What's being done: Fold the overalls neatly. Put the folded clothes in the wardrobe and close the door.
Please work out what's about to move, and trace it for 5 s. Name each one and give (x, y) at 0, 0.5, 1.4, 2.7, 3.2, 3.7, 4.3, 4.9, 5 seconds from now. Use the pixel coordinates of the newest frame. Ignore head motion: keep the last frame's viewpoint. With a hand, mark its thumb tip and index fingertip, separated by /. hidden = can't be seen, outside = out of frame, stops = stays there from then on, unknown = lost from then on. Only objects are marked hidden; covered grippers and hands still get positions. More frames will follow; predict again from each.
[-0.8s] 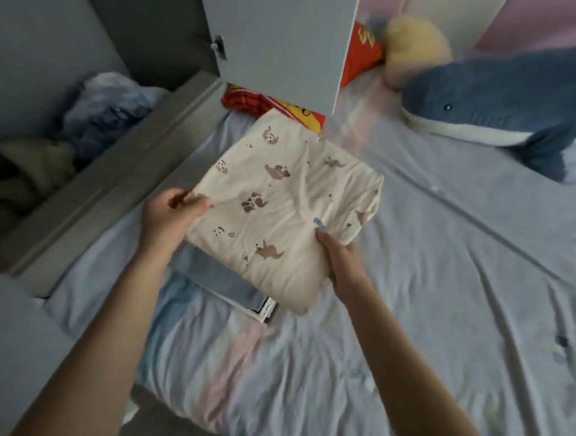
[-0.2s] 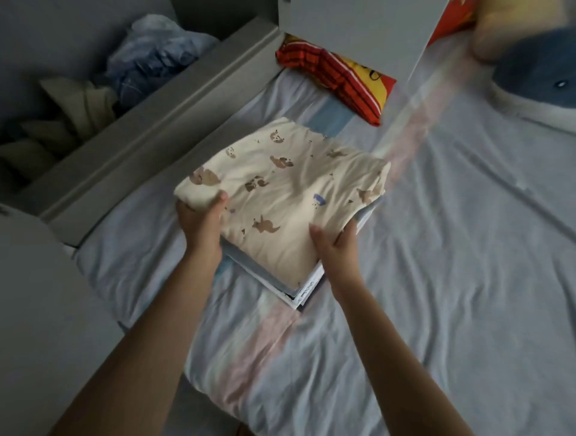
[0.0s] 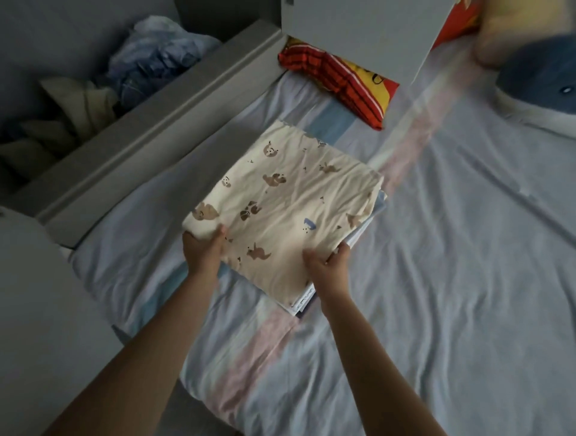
cream animal-print overalls: (282, 209) (289, 209) (289, 209) (320, 224) hidden hidden hidden hidden hidden
stack of folded clothes: (304, 297) (304, 297) hidden (327, 283) hidden hidden hidden hidden hidden
left hand: (227, 225)/(203, 228) (302, 252)/(271, 202) (304, 262)/(269, 195) (282, 245)/(282, 265) unknown
right hand: (306, 250)/(325, 239) (304, 209)/(321, 174) (291, 203)/(334, 178) (357, 208)/(357, 242) unknown

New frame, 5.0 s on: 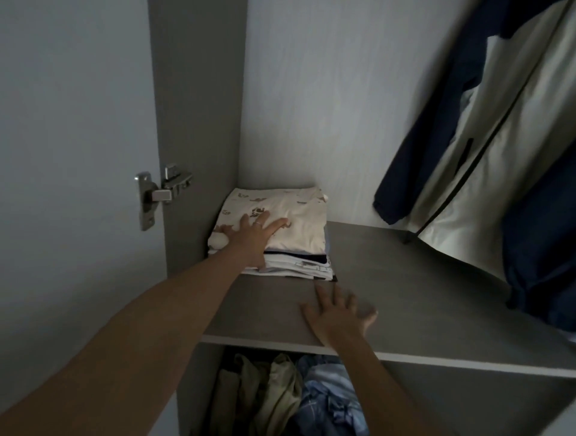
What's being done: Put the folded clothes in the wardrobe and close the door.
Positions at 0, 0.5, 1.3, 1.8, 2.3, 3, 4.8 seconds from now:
cream animal-print overalls: (275, 218) (273, 215) (431, 274) stops
left hand: (264, 271)/(285, 219) (262, 262)/(283, 214) outside unknown
right hand: (304, 300)/(318, 282) (305, 296)/(320, 277) outside unknown

